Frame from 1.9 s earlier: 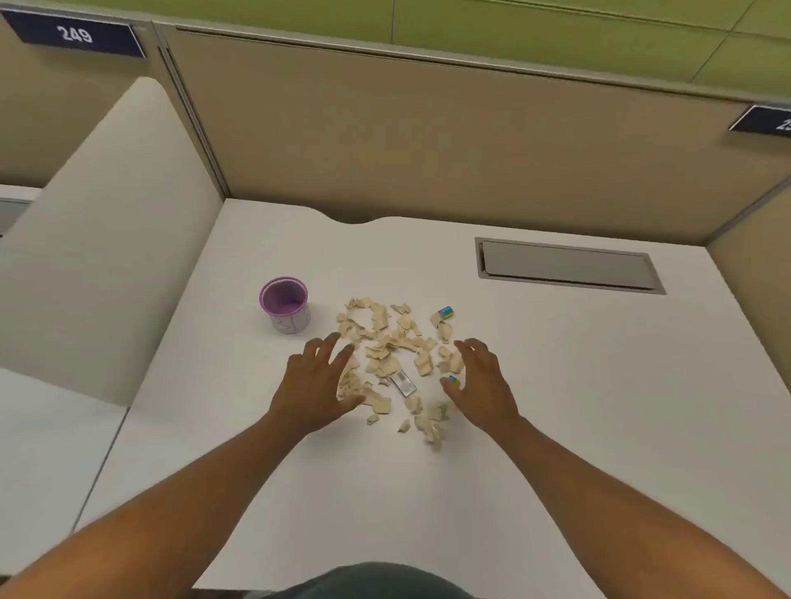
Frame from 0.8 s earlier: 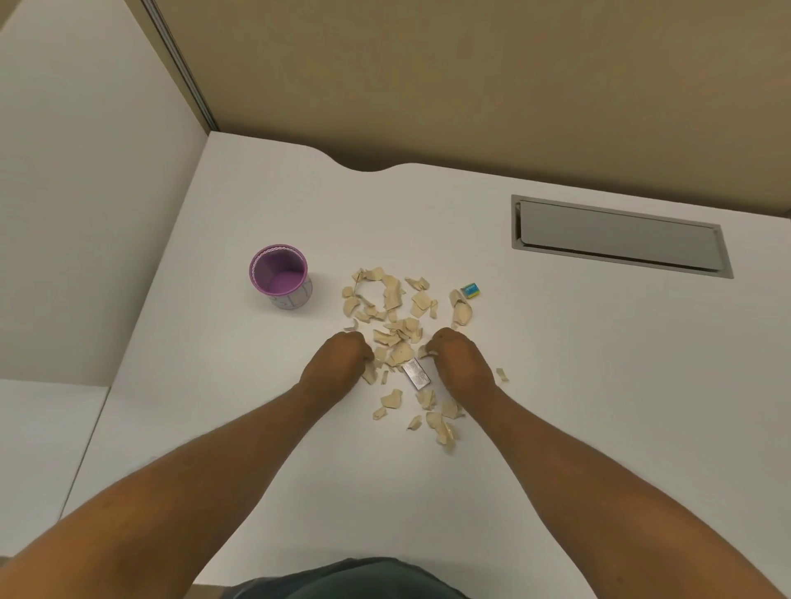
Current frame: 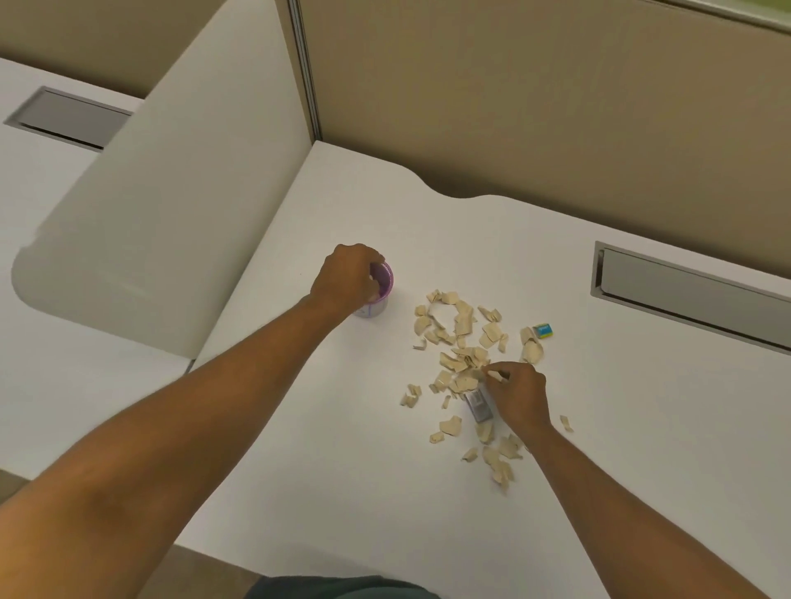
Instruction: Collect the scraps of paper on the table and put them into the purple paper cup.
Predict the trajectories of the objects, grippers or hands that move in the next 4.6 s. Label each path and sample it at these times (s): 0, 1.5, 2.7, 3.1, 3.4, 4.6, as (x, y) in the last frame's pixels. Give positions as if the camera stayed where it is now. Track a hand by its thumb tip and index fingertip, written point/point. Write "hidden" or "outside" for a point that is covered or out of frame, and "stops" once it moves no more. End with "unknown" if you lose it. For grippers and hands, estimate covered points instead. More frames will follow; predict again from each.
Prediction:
beige paper scraps: (467, 364) (454, 369) (407, 297) (366, 268) (453, 389) (469, 384)
left hand: (373, 282)/(379, 263) (433, 408)/(438, 332) (358, 288)/(364, 277) (347, 273)/(354, 257) (341, 272)/(347, 253) (415, 429)/(429, 345)
right hand: (482, 374)/(484, 372) (435, 353)/(446, 317) (398, 298)/(397, 289) (363, 271)/(369, 250) (396, 260)/(393, 250) (469, 391)/(512, 333)

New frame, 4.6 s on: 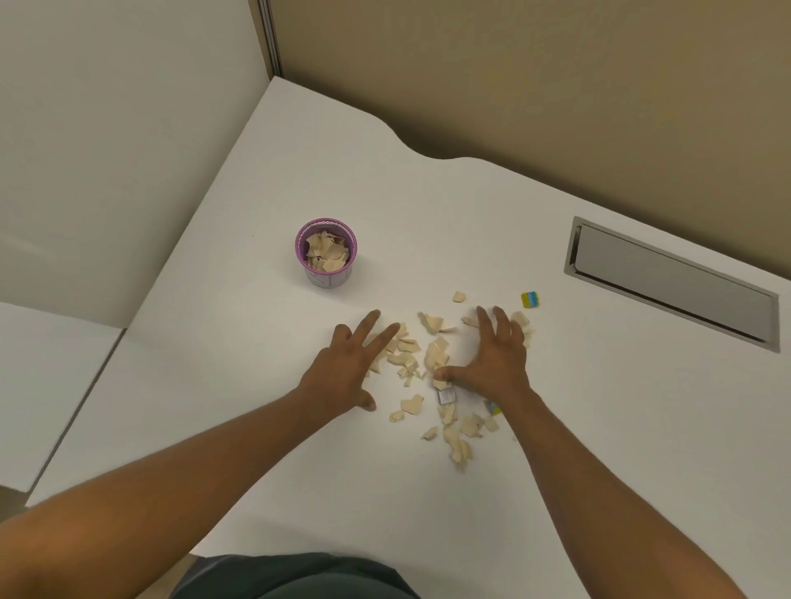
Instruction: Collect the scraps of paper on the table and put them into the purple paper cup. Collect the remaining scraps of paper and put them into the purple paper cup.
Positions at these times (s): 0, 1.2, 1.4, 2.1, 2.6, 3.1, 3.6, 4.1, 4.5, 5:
beige paper scraps: (433, 364) (408, 360) (404, 358) (327, 232) (324, 244) (453, 416) (453, 416) (450, 417) (460, 419) (445, 426)
left hand: (375, 407)/(393, 321) (383, 357)/(396, 355) (383, 359)/(391, 356) (320, 243)/(317, 233) (293, 251)/(301, 230) (394, 349)/(401, 324) (417, 327)/(445, 295) (407, 350)/(429, 336) (408, 408)/(422, 369) (408, 430)/(422, 375)
right hand: (433, 370)/(481, 310) (422, 370)/(410, 362) (420, 361)/(410, 356) (331, 243)/(331, 237) (344, 230)/(339, 218) (539, 360)/(539, 334) (507, 333)/(510, 302) (489, 364)/(483, 346) (514, 324)/(514, 294) (459, 413)/(476, 364)

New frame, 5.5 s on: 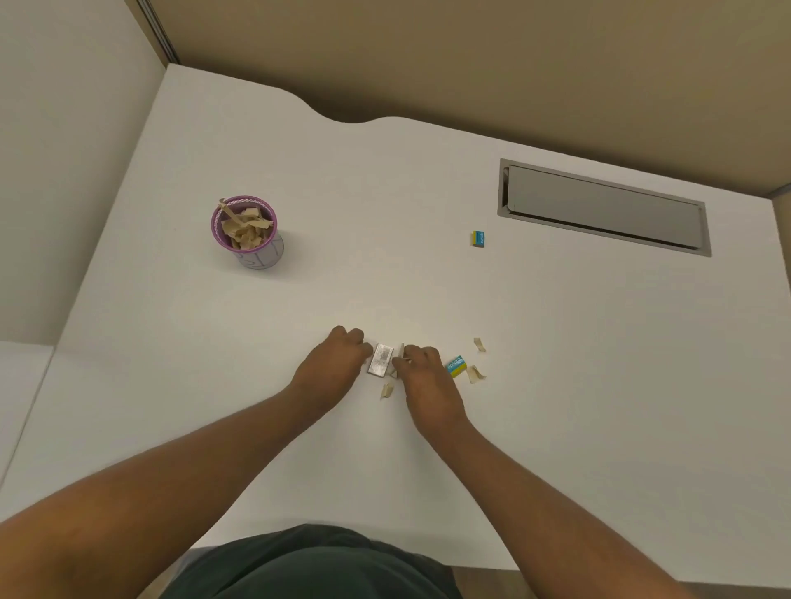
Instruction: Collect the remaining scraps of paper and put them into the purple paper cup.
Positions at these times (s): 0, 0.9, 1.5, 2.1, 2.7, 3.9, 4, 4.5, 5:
beige paper scraps: (398, 364) (278, 235) (232, 221) (241, 233) (416, 392) (401, 398) (401, 394) (398, 388) (363, 318)
left hand: (346, 356)/(360, 358) (243, 223)/(252, 217) (215, 231)/(212, 199) (295, 356)/(299, 342) (328, 371)/(333, 340) (385, 410)/(399, 364) (386, 400)/(399, 370) (369, 387)/(378, 378) (250, 256)/(253, 249)
right hand: (417, 382)/(398, 366) (293, 247)/(283, 238) (276, 214)/(261, 210) (256, 252)/(258, 240) (411, 283)/(399, 265) (401, 425)/(410, 367) (414, 413)/(410, 371) (421, 398)/(410, 392) (351, 318)/(352, 310)

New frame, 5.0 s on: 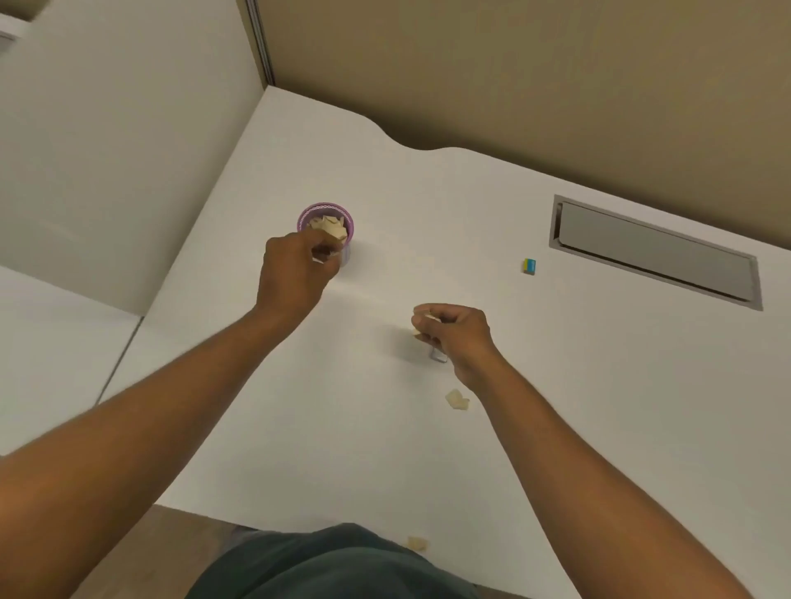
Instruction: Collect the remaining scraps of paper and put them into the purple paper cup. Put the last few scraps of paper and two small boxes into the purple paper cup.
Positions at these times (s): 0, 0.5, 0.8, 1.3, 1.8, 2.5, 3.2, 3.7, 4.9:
beige paper scraps: (423, 324) (321, 231) stops
left hand: (334, 254)/(336, 249) (290, 226)/(297, 205) (308, 258)/(315, 245) (400, 400)/(406, 386) (411, 420)/(419, 408) (394, 392)/(401, 380) (327, 317)/(335, 296) (358, 339)/(371, 324) (401, 422)/(413, 349)
right hand: (414, 321)/(415, 315) (321, 218)/(315, 207) (380, 230)/(362, 220) (442, 453)/(433, 442) (414, 556)/(393, 519) (419, 422)/(416, 419) (317, 219)/(318, 216) (460, 278)/(454, 274) (365, 262)/(360, 256)

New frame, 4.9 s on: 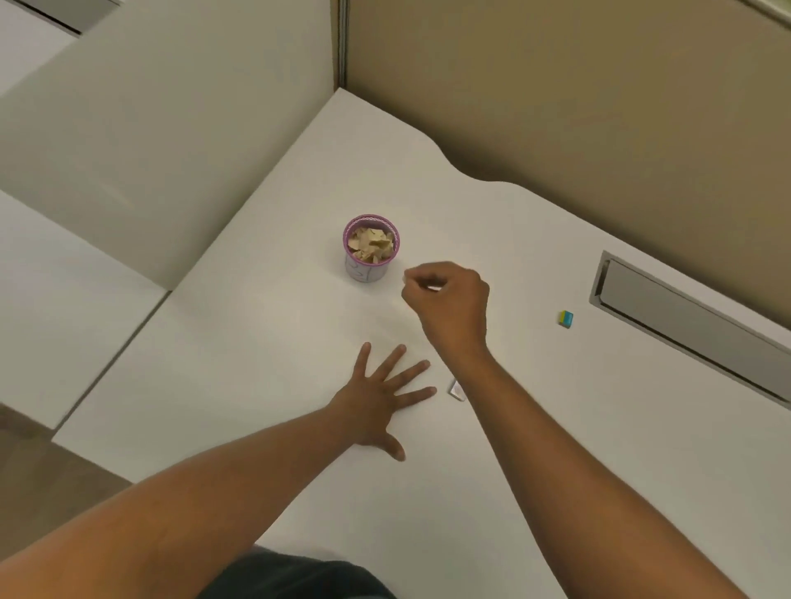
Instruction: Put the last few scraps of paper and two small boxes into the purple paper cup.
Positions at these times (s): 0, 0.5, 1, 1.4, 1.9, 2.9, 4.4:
small white box: (456, 390) (456, 390) (466, 383) (475, 371) (384, 232) (361, 234) (361, 234)
small blue and yellow box: (512, 435) (512, 435) (510, 437) (505, 426) (494, 393) (372, 254) (366, 257)
small blue and yellow box: (565, 319) (565, 319) (565, 319) (565, 319) (565, 319) (565, 319) (374, 236)
left hand: (406, 456)/(433, 381) (404, 453)/(431, 381) (476, 398)/(468, 367) (465, 372)/(473, 358) (372, 236)/(370, 244) (377, 306)/(382, 301) (409, 386)/(424, 339)
right hand: (409, 287)/(404, 279) (413, 234)/(406, 225) (514, 419)/(537, 419) (500, 429)/(504, 409) (494, 403)/(493, 384) (384, 261)/(375, 253) (375, 238)/(371, 236)

